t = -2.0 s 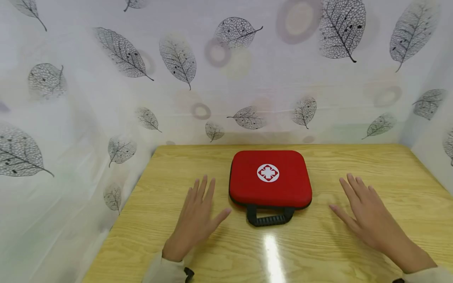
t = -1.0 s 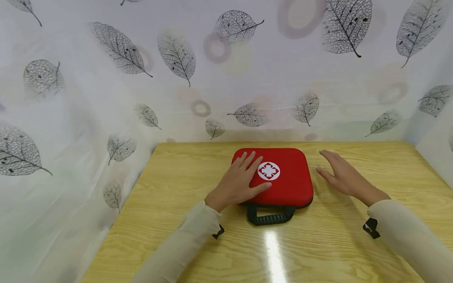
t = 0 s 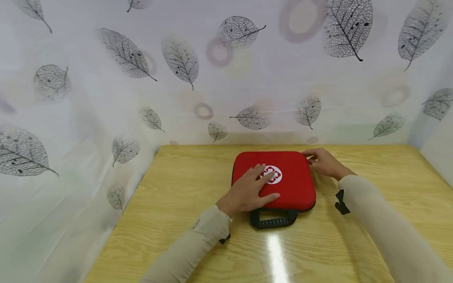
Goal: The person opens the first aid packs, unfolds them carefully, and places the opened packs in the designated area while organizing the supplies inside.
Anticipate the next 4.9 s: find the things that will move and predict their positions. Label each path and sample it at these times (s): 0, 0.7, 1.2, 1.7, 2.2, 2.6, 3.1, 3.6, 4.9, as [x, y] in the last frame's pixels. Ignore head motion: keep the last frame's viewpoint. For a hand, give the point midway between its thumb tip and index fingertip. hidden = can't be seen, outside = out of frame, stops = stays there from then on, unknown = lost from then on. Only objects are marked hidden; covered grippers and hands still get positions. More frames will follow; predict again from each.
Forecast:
right hand: [304, 158] [305, 162] [307, 164] [309, 165] [312, 170] [313, 176] [318, 187] [320, 197] [319, 216]

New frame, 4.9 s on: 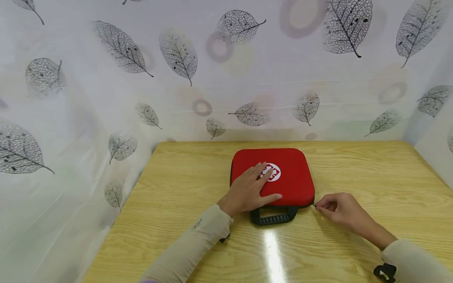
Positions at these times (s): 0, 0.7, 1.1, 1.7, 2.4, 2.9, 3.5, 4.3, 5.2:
red first aid case: [273, 178] [273, 177] [272, 178] [273, 178] [266, 176] [260, 179] [259, 183] [265, 186] [265, 185]
right hand: [317, 211] [312, 214] [311, 215] [310, 214] [312, 200] [309, 184] [302, 170] [297, 163] [301, 170]

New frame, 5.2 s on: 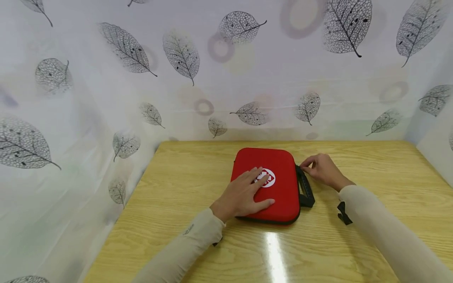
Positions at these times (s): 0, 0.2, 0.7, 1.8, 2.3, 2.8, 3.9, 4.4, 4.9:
red first aid case: [266, 184] [266, 184] [266, 184] [267, 181] [268, 178] [268, 179] [267, 179] [265, 177] [259, 178]
right hand: [302, 169] [303, 171] [304, 179] [311, 192] [312, 201] [311, 211] [296, 224] [300, 218] [306, 203]

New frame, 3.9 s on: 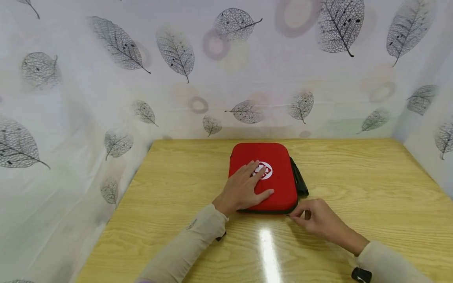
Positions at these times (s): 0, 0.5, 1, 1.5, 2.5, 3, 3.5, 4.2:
red first aid case: [263, 177] [261, 175] [255, 176] [251, 179] [254, 181] stops
right hand: [291, 221] [295, 215] [300, 200] [301, 182] [295, 166] [298, 175] [301, 189] [302, 205]

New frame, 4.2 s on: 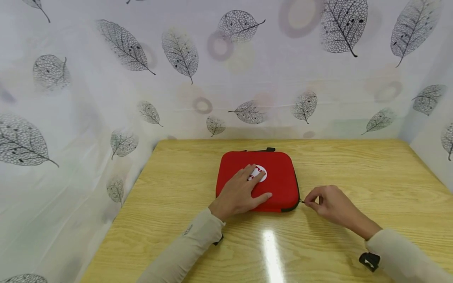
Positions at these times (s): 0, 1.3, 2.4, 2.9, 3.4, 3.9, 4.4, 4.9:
left hand: [267, 185] [264, 184] [262, 189] [270, 191] [277, 187] [278, 186] [281, 181] [260, 178]
right hand: [305, 205] [304, 205] [299, 171] [295, 164] [294, 158] [296, 160] [299, 164] [301, 159]

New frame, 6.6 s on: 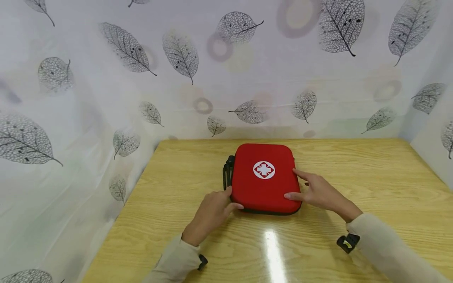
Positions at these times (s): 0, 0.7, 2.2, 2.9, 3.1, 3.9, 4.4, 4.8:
red first aid case: [266, 178] [268, 175] [274, 171] [271, 170] [273, 171] [287, 175] [293, 176] [286, 176]
left hand: [238, 204] [241, 190] [259, 171] [275, 163] [272, 164] [231, 188] [233, 192] [222, 194]
right hand: [289, 183] [292, 182] [298, 173] [278, 171] [285, 167] [325, 164] [350, 167] [361, 178]

